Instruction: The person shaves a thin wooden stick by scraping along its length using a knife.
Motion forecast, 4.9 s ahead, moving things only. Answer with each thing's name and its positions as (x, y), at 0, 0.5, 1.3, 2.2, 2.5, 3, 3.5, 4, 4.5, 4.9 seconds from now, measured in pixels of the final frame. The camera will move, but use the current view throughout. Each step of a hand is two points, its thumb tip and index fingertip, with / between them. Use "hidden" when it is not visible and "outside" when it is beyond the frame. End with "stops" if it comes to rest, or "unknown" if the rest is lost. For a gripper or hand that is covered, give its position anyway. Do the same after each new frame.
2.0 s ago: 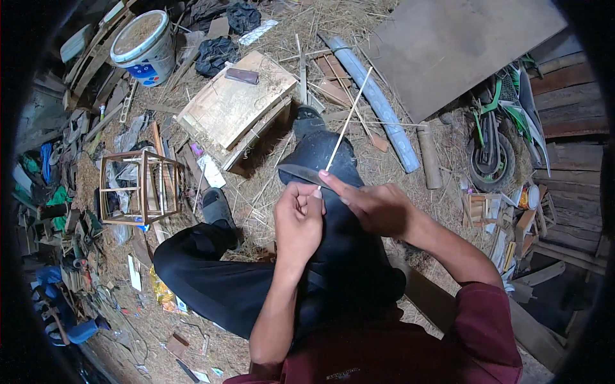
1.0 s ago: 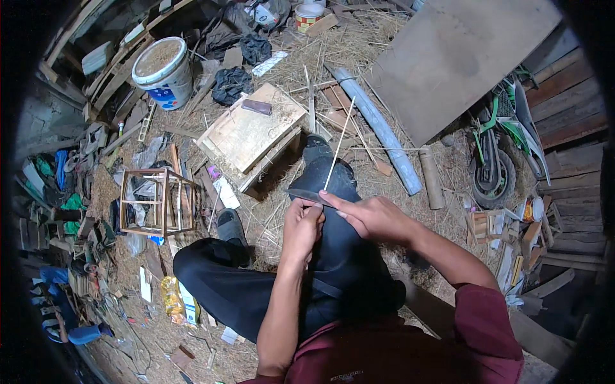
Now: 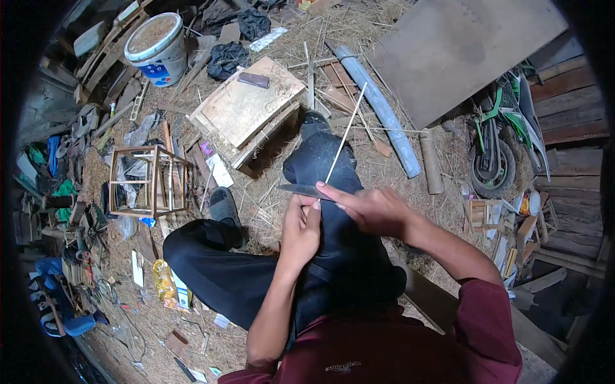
thin wooden stick: (342, 142) (327, 212) (331, 167) (338, 192) (356, 138) (338, 185) (350, 143) (344, 153) (335, 209) (346, 138)
knife with black handle: (324, 194) (349, 165) (336, 163) (352, 152) (342, 172) (343, 170) (345, 170) (335, 189) (359, 145) (335, 166)
left hand: (317, 203)/(316, 204) (293, 269)/(290, 269) (310, 229)/(309, 230) (309, 251)/(307, 252) (327, 199)/(325, 201) (310, 248)/(309, 251) (327, 201)/(327, 205) (323, 211)/(321, 214) (306, 260)/(302, 262) (322, 198)/(321, 200)
right hand: (348, 210)/(322, 184) (364, 187)/(351, 157) (351, 188)/(335, 163) (368, 176)/(354, 148) (358, 190)/(343, 162) (362, 190)/(346, 167) (364, 188)/(354, 158) (362, 203)/(337, 177) (372, 176)/(365, 144) (351, 184)/(335, 159)

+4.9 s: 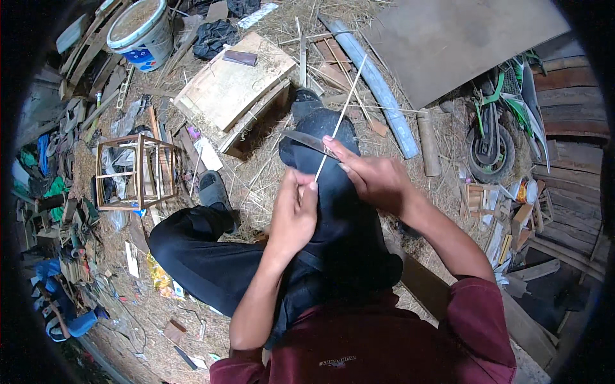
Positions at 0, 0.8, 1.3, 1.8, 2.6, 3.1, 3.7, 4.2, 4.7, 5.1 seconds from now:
thin wooden stick: (340, 119) (331, 154) (330, 153) (344, 131) (300, 218) (342, 148) (297, 222) (245, 112) (174, 48) (215, 35)
knife with black handle: (328, 151) (349, 150) (333, 159) (334, 157) (352, 126) (337, 152) (357, 132) (374, 77) (221, 30) (237, 4)
left hand: (313, 186)/(312, 188) (302, 226)/(301, 228) (304, 225)/(302, 224) (320, 196)/(320, 198) (280, 283)/(276, 284) (314, 208)/(316, 208) (271, 289)/(269, 288) (235, 211)/(235, 209) (180, 111)/(186, 107) (205, 105)/(216, 107)
right hand: (346, 170)/(328, 142) (363, 172)/(358, 134) (356, 181)/(337, 158) (356, 177)/(335, 148) (365, 155)/(354, 125) (352, 174)/(333, 145) (369, 163)/(361, 134) (359, 81)/(352, 75) (200, 39)/(200, 46) (208, 15)/(210, 25)

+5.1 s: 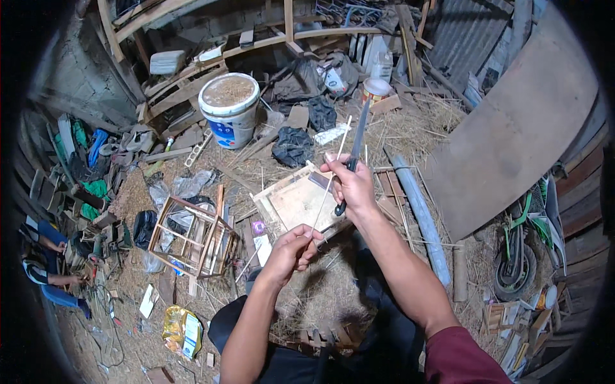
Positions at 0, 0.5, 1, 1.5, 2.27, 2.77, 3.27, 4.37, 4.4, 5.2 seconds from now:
thin wooden stick: (332, 177) (306, 214) (288, 226) (288, 232) (287, 239) (289, 242) (285, 242) (288, 234) (285, 235) (290, 250)
knife with black handle: (355, 156) (352, 161) (332, 169) (320, 176) (328, 172) (326, 173) (319, 179) (328, 193) (327, 192) (344, 176)
left hand: (309, 233)/(317, 237) (298, 227)/(304, 231) (288, 223)/(292, 224) (290, 228)/(295, 229) (289, 230)/(299, 233) (291, 232)/(300, 228) (288, 229)/(296, 229) (287, 234)/(291, 213) (284, 232)/(287, 212) (290, 247)/(292, 233)
right hand: (331, 156)/(328, 164) (330, 160)/(325, 161) (310, 175)/(316, 182) (296, 186)/(306, 192) (307, 176)/(307, 175) (305, 179)/(304, 179) (302, 187)/(300, 191) (312, 195)/(311, 200) (312, 197)/(313, 202) (329, 192)/(332, 195)

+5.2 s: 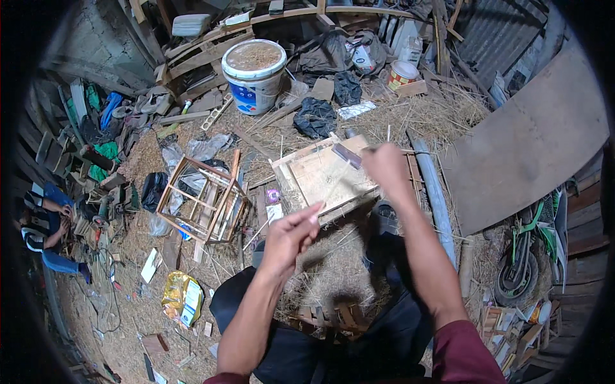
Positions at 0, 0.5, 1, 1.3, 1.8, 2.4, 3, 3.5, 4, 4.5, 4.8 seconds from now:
thin wooden stick: (309, 219) (289, 201) (295, 206) (297, 200) (295, 205) (290, 206) (294, 216) (293, 214) (357, 260) (379, 294) (369, 318)
knife with black handle: (370, 149) (323, 176) (342, 148) (311, 197) (308, 200) (300, 201) (346, 156) (350, 155) (400, 227) (399, 287) (409, 285)
left hand: (310, 216)/(313, 201) (291, 195)/(293, 182) (296, 202)/(301, 190) (294, 201)/(298, 188) (292, 204)/(296, 192) (294, 203)/(299, 202) (296, 208)/(303, 207) (295, 208)/(301, 186) (367, 244)/(365, 248) (382, 289)/(377, 295) (374, 310)/(370, 315)
right hand: (354, 163)/(356, 167) (327, 180)/(330, 180) (333, 162)/(338, 165) (317, 198)/(318, 195) (316, 202)/(320, 204) (309, 209)/(316, 206) (342, 160)/(348, 165) (330, 151)/(336, 164) (399, 223)/(403, 235) (399, 292)/(414, 294) (407, 289)/(421, 293)

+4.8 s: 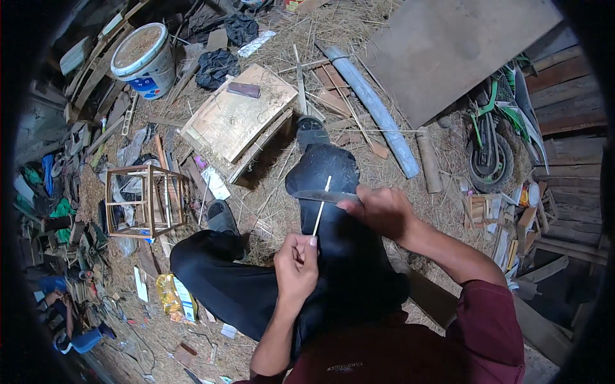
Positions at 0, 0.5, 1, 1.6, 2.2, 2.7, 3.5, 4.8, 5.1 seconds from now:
thin wooden stick: (311, 250) (314, 216) (307, 282) (323, 237) (328, 210) (322, 267) (311, 271) (328, 240) (327, 236)
knife with black handle: (346, 198) (338, 198) (355, 180) (352, 185) (348, 193) (360, 180) (358, 181) (357, 185) (358, 190)
left hand: (313, 238)/(312, 245) (318, 203)/(315, 209) (314, 263)/(313, 268) (325, 232)/(324, 240) (330, 199)/(328, 208) (323, 254)/(323, 261) (315, 256)/(317, 263) (329, 240)/(327, 247) (329, 231)/(325, 237)
right hand: (341, 204)/(368, 203) (337, 206)/(360, 204) (354, 187)/(372, 194) (353, 191)/(374, 193) (347, 199)/(368, 200) (357, 193)/(379, 199) (357, 194)/(379, 198) (356, 196)/(381, 201) (359, 200)/(379, 202)

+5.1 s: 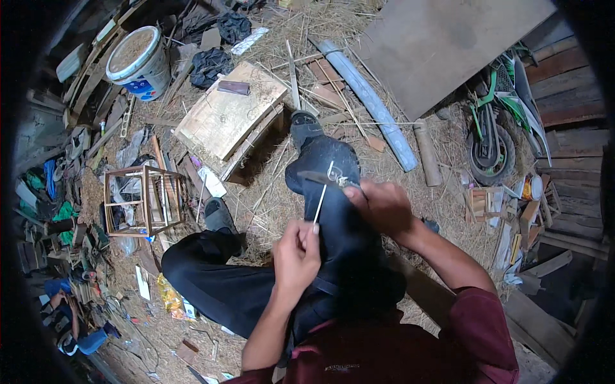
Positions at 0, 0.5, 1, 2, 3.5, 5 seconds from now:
thin wooden stick: (312, 232) (312, 251) (320, 204) (313, 254) (325, 205) (322, 210)
knife with black handle: (345, 184) (347, 171) (342, 181) (351, 172) (347, 184) (341, 194)
left hand: (314, 227)/(311, 233) (314, 239)/(311, 247) (323, 199)/(319, 207) (317, 243)/(316, 252) (328, 200)/(323, 209) (326, 198)/(321, 203)
right hand: (345, 194)/(368, 197) (347, 186)/(371, 191) (343, 192)/(368, 196) (352, 182)/(372, 189) (347, 194)/(371, 197) (342, 199)/(365, 201)

